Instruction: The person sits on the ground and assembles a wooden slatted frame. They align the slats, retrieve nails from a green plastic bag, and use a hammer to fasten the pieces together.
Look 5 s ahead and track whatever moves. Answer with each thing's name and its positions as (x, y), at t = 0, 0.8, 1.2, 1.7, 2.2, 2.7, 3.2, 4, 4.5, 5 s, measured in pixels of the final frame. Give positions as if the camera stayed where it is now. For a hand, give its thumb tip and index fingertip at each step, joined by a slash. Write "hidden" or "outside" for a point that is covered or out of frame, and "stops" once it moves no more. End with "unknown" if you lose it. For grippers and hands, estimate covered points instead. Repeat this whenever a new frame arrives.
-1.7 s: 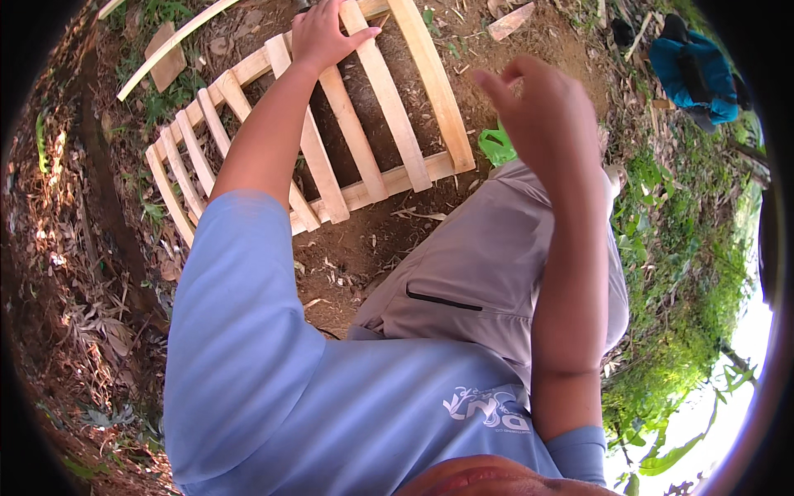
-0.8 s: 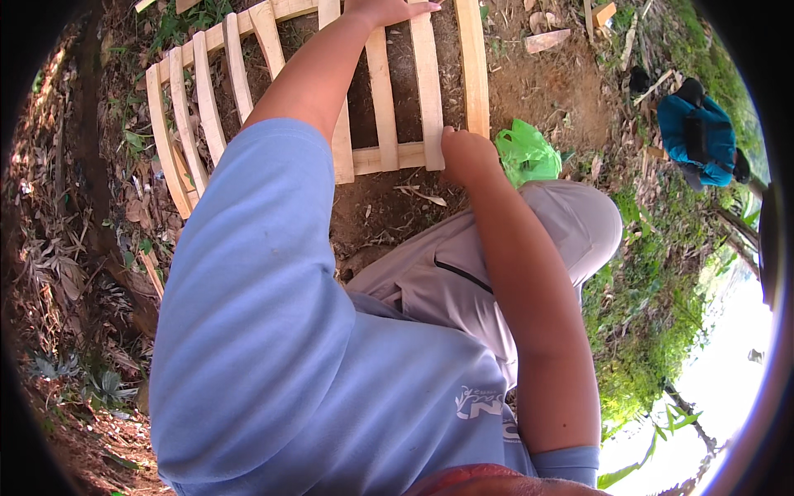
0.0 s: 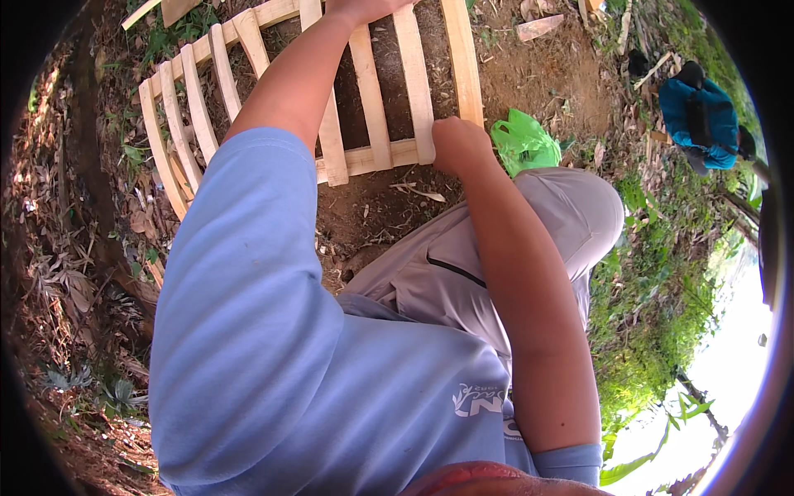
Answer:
pale wooden slat: (416, 77) (415, 74) (416, 74) (415, 76) (418, 78) (418, 77) (410, 65) (408, 33) (409, 26) (411, 23)
small metal nail: hidden hidden hidden hidden hidden hidden hidden hidden (521, 28) outside
right hand: (448, 152)/(444, 147) (440, 164)/(450, 136) (442, 161)/(447, 145) (443, 157)/(443, 149) (436, 164)/(442, 145) (436, 160)/(446, 138) (517, 94)/(517, 102) (658, 176)/(657, 160) (545, 31)/(544, 26) outside

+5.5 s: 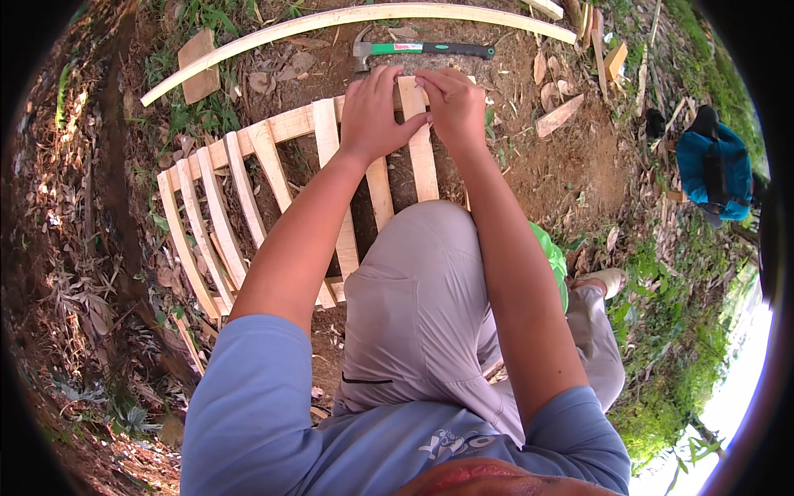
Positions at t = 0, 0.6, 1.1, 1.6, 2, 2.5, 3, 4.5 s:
green and black claw hammer: (419, 48) (419, 48) (419, 48) (419, 48) (415, 48) (415, 50) (522, 173) (512, 190)
left hand: (425, 114)/(403, 70) (416, 102)/(406, 75) (410, 99)/(406, 80) (412, 101)/(407, 96) (413, 97)/(408, 96) (412, 98)/(409, 96) (411, 96)/(407, 96) (402, 80)/(400, 83)
right hand: (422, 81)/(420, 73) (417, 83)/(417, 77) (418, 91)/(413, 76) (421, 101)/(416, 80) (456, 52)/(445, 43) (448, 64)/(445, 59) (504, 213)/(509, 190) (501, 229)/(510, 203)

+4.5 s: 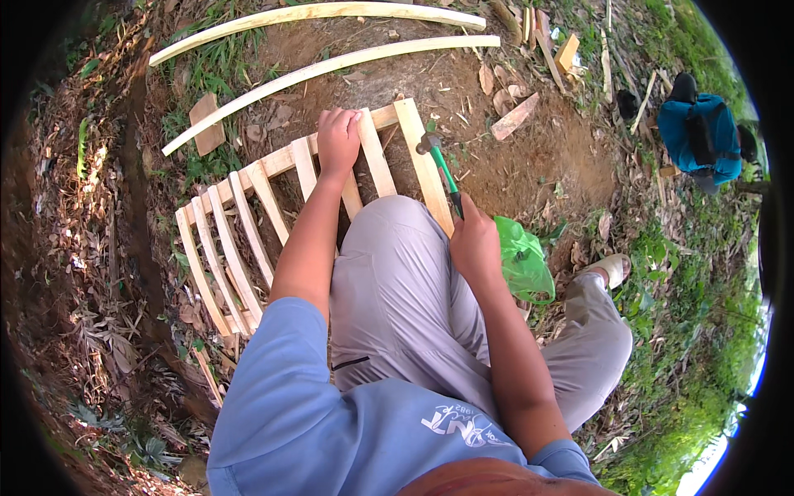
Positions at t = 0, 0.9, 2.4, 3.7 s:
green and black claw hammer: (448, 177) (375, 120) (372, 107) (374, 87)
right hand: (460, 220)/(464, 197) (410, 165)/(406, 132) (408, 155)/(406, 123) (404, 143)/(404, 117)

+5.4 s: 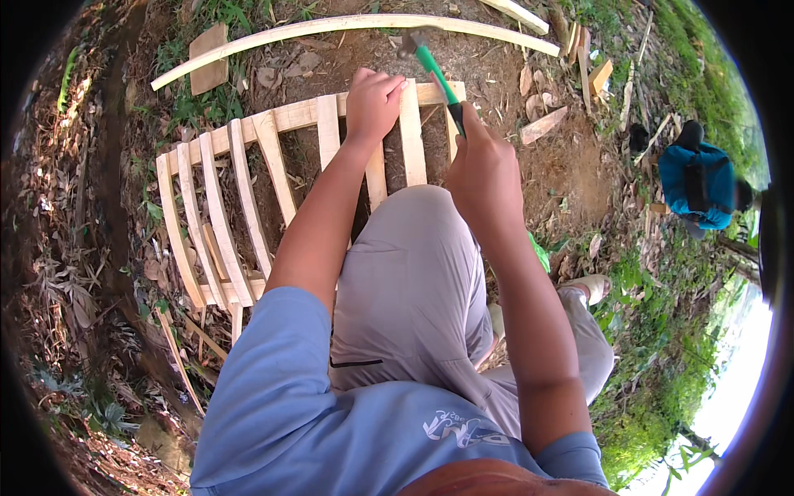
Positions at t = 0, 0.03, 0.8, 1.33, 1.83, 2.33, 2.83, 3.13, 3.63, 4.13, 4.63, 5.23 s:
green and black claw hammer: (442, 82) (444, 67) (441, 65) (437, 95) (452, 112) (451, 66) (440, 76) (467, 31) (438, 74) (430, 89) (458, 38) (496, 10)
left hand: (404, 83)/(402, 80) (404, 83)/(401, 80) (401, 85)/(404, 78) (404, 85)/(406, 79) (420, 115)/(365, 77) stops
right hand: (462, 140)/(471, 106) (464, 135)/(475, 99) (467, 132)/(469, 96) (466, 148)/(468, 110) (468, 171)/(471, 143) (474, 134)/(473, 101) (471, 140)/(467, 101) (477, 123)/(481, 80) (472, 140)/(473, 106) (468, 140)/(464, 101) (483, 110)/(489, 69) (490, 104)/(507, 55)

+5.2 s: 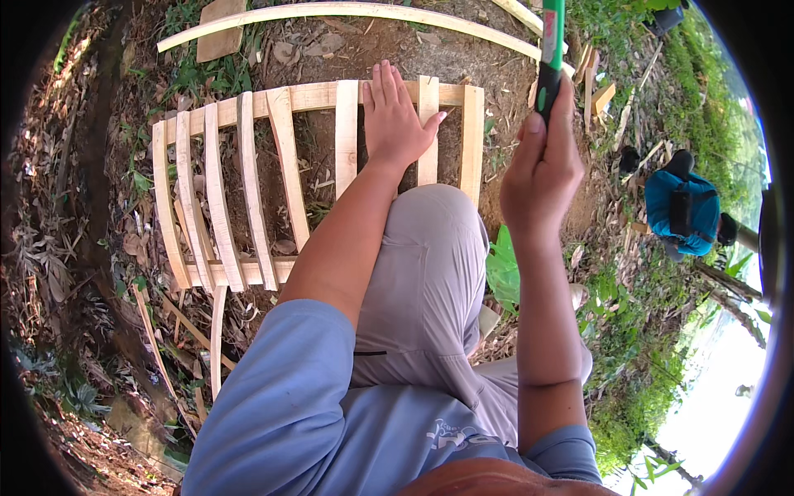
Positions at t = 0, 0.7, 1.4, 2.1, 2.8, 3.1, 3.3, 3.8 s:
green and black claw hammer: (552, 40) (490, 80) (539, 38) (489, 70) (482, 87) (542, 47) (470, 113) (463, 111)
right hand: (527, 123)/(551, 82) (508, 142)/(513, 111) (521, 117)/(540, 76) (506, 144)/(513, 107) (498, 155)/(508, 117) (526, 126)/(545, 81) (497, 157)/(505, 121) (489, 161)/(494, 124)

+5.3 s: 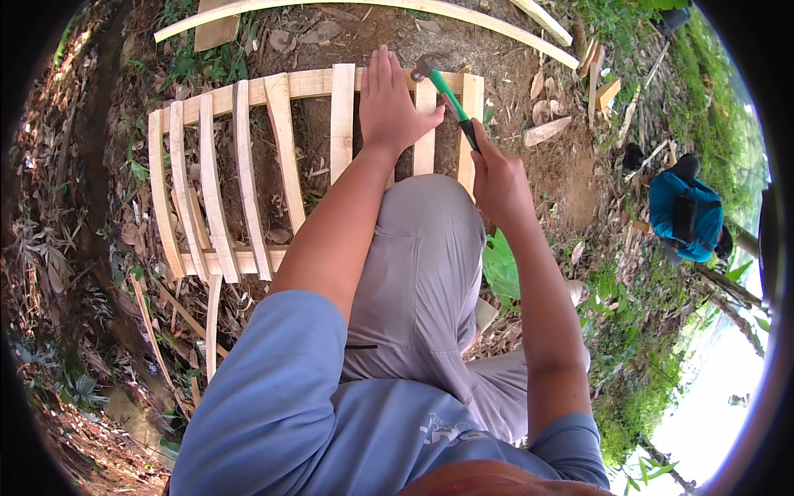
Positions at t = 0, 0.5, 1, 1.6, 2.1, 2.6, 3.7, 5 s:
green and black claw hammer: (452, 100) (461, 100) (456, 106) (465, 72) (496, 52) (526, 48) (612, 273) (576, 377)
right hand: (480, 151)/(478, 115) (482, 155)/(485, 119) (475, 158)/(478, 121) (489, 137)/(493, 95) (499, 130)/(513, 87) (512, 124)/(526, 84) (595, 324)/(612, 299) (569, 385)/(568, 379)

